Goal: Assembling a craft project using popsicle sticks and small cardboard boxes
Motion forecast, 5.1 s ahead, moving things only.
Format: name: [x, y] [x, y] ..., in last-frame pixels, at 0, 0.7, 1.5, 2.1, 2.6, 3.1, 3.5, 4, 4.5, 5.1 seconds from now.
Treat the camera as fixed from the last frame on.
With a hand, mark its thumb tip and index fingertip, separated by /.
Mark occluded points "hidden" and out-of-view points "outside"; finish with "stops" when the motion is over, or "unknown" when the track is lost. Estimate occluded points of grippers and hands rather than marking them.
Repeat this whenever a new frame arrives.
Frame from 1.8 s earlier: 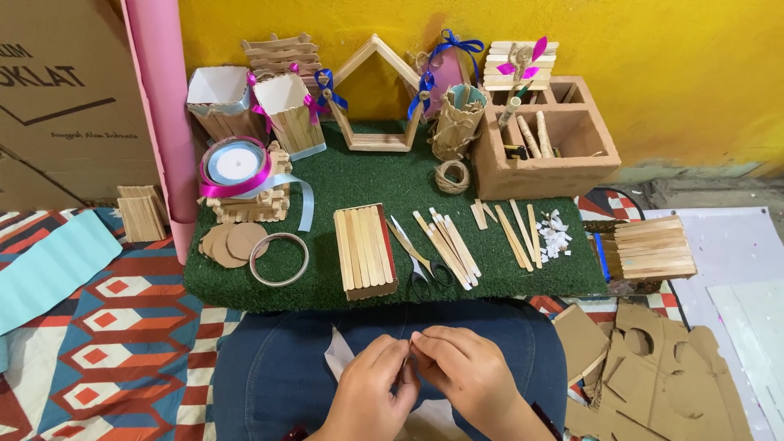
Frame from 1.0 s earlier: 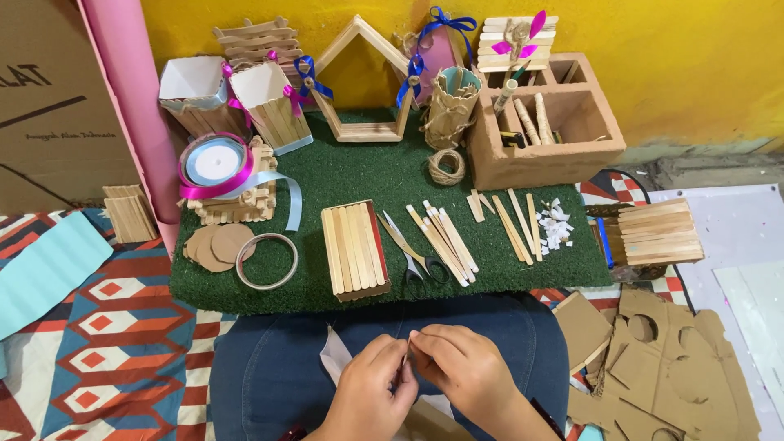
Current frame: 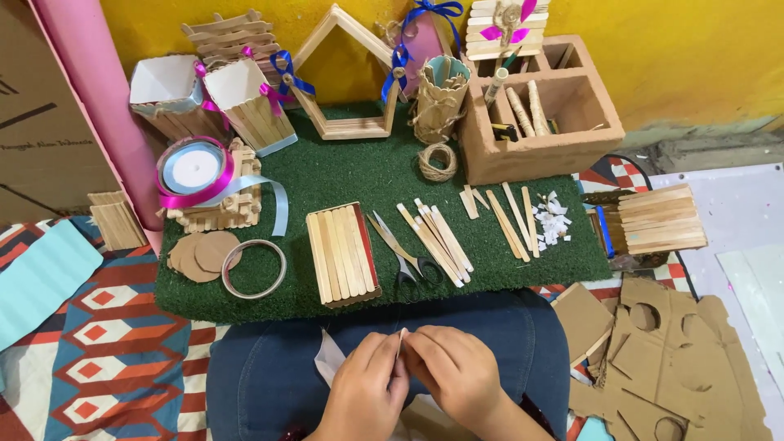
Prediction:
wooden popsicle stick with taped ends: [399, 347] [398, 376] [316, 345] [327, 337] [335, 372] [333, 360] [332, 360] [332, 360] [336, 362] [335, 367]
left hand: [399, 365]/[408, 331] [397, 362]/[408, 341] [301, 329]/[308, 312] [319, 336]/[321, 320] [372, 358]/[370, 367] [371, 351]/[372, 353] [369, 354]/[369, 357] [369, 354]/[369, 355] [371, 356]/[371, 356] [370, 359]/[369, 365]
right hand: [404, 356]/[407, 336] [476, 292]/[470, 285] [563, 235]/[557, 229] [376, 358]/[374, 337] [381, 367]/[376, 348] [382, 367]/[374, 347] [380, 370]/[371, 351] [382, 371]/[372, 352] [382, 369]/[374, 354] [378, 373]/[375, 361]

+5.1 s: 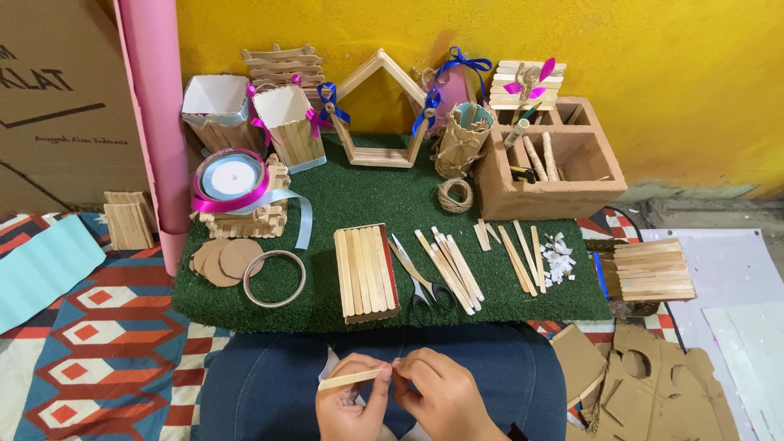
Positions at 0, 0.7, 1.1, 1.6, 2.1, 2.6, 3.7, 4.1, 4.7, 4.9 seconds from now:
wooden popsicle stick with taped ends: [355, 377] [353, 379] [353, 382] [353, 384] [352, 384] [356, 382] [352, 374] [345, 365] [375, 398] [361, 376]
left hand: [387, 374]/[386, 379] [387, 376]/[387, 377] [388, 376]/[386, 381] [387, 379]/[386, 379] [386, 379]/[386, 379] [390, 375]/[387, 382] [390, 367]/[386, 375] [381, 361]/[382, 366] [403, 381]/[399, 377] [391, 368]/[391, 373]
right hand: [397, 386]/[398, 373] [396, 386]/[398, 375] [398, 384]/[399, 377] [394, 388]/[401, 381] [395, 388]/[399, 379] [392, 383]/[402, 378] [398, 377]/[403, 364] [397, 368]/[398, 354] [398, 369]/[402, 352] [408, 365]/[409, 358]

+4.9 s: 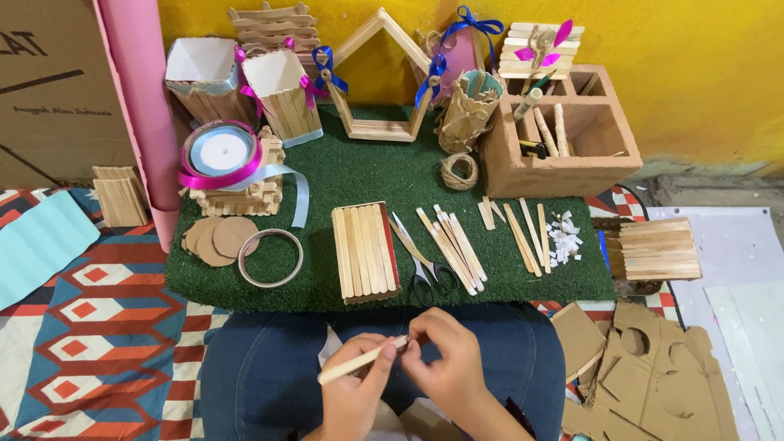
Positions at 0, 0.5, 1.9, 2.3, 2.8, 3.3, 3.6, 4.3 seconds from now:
wooden popsicle stick with taped ends: [361, 360] [355, 357] [417, 244] [394, 247] stops
left hand: [393, 352]/[392, 357] [387, 350]/[391, 352] [386, 307]/[374, 263] [387, 293]/[384, 251] [389, 290]/[391, 254] [388, 291]/[392, 254] [390, 292]/[394, 256] [386, 293]/[390, 261]
right hand: [410, 350]/[411, 343] [413, 346]/[416, 347] [417, 245]/[408, 233] [395, 249]/[395, 231] [388, 246]/[392, 231] [398, 258]/[391, 229] [399, 260]/[390, 226] [391, 239]/[380, 216]

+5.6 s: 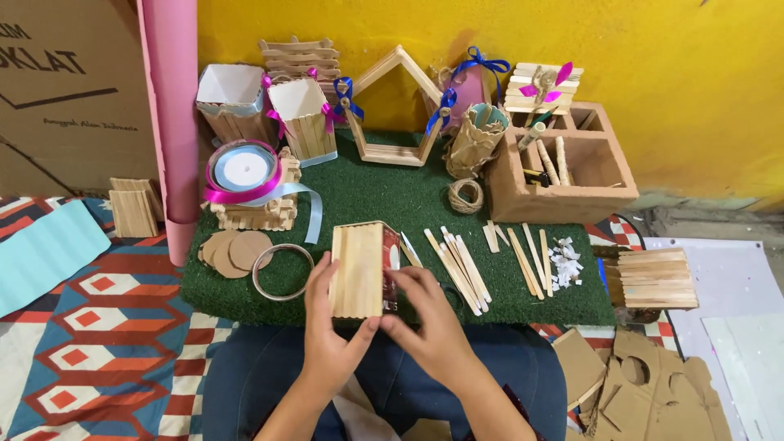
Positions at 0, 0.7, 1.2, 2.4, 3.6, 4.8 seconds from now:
red light bulb box partly covered with popsicle sticks: [364, 271] [394, 336] [393, 353] [377, 292] [374, 268] [374, 268]
wooden popsicle stick with taped ends: hidden hidden hidden hidden [484, 270] [411, 385]
left hand: [382, 316]/[338, 263] [340, 420]/[331, 293] [388, 428]/[375, 345] [358, 314]/[346, 264] [379, 343]/[324, 293] [402, 376]/[417, 370]
right hand: [380, 320]/[385, 276] [396, 386]/[436, 313] [402, 380]/[428, 393] [391, 346]/[402, 264] [485, 283]/[489, 282] [437, 402]/[438, 386]

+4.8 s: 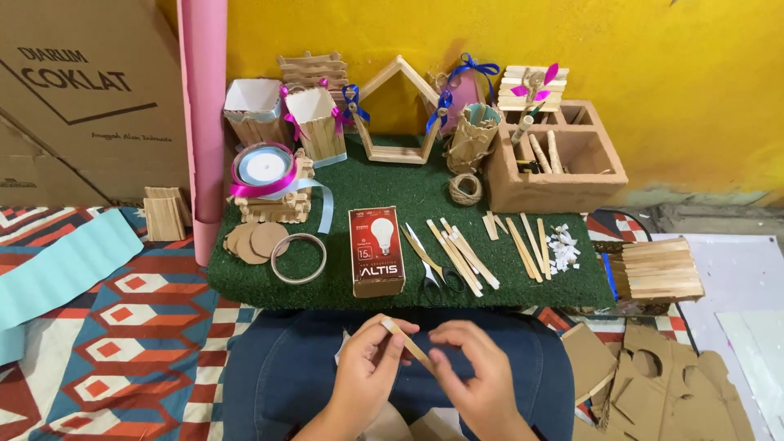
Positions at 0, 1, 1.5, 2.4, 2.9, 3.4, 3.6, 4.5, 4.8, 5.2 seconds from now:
left hand: [402, 338]/[416, 334] [418, 363]/[429, 353] [416, 359]/[427, 348] [415, 358]/[425, 345] [412, 357]/[423, 344] [418, 354]/[429, 336] [417, 371]/[432, 330] [414, 372]/[431, 343] [415, 370]/[429, 340] [411, 368]/[429, 326]
right hand: [433, 359]/[434, 344] [428, 361]/[431, 337] [423, 358]/[426, 335] [425, 347]/[430, 332] [420, 353]/[425, 332] [426, 346]/[429, 326] [426, 350]/[431, 327] [431, 344]/[432, 323] [425, 349]/[428, 324] [429, 343]/[430, 325]

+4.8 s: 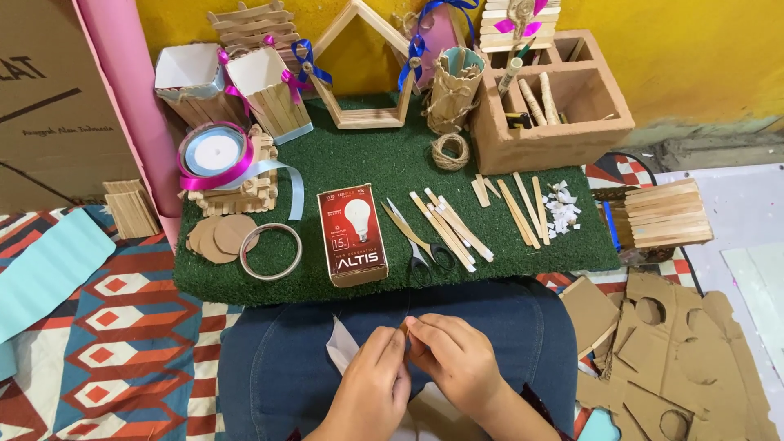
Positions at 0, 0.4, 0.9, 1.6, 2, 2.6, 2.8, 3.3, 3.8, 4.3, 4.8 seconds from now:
wooden popsicle stick with taped ends: hidden [403, 338] [413, 337] [380, 351] [377, 347] [352, 326] [354, 334] [355, 347] [356, 351] [353, 349] [356, 359]
left hand: [402, 368]/[414, 336] [398, 366]/[413, 320] [407, 376]/[419, 321] [386, 348]/[388, 324] [381, 343]/[381, 321] [384, 339]/[383, 322] [391, 338]/[394, 329] [394, 342]/[394, 339] [393, 347]/[391, 345] [388, 344]/[385, 346] [394, 346]/[392, 346]
right hand: [410, 347]/[410, 322] [413, 341]/[412, 323] [414, 337]/[419, 327] [568, 209]/[567, 213] [561, 219]/[565, 209] [408, 340]/[402, 331] [409, 344]/[406, 329] [402, 351]/[407, 335] [420, 349]/[410, 331] [410, 344]/[416, 335] [408, 343]/[407, 331]

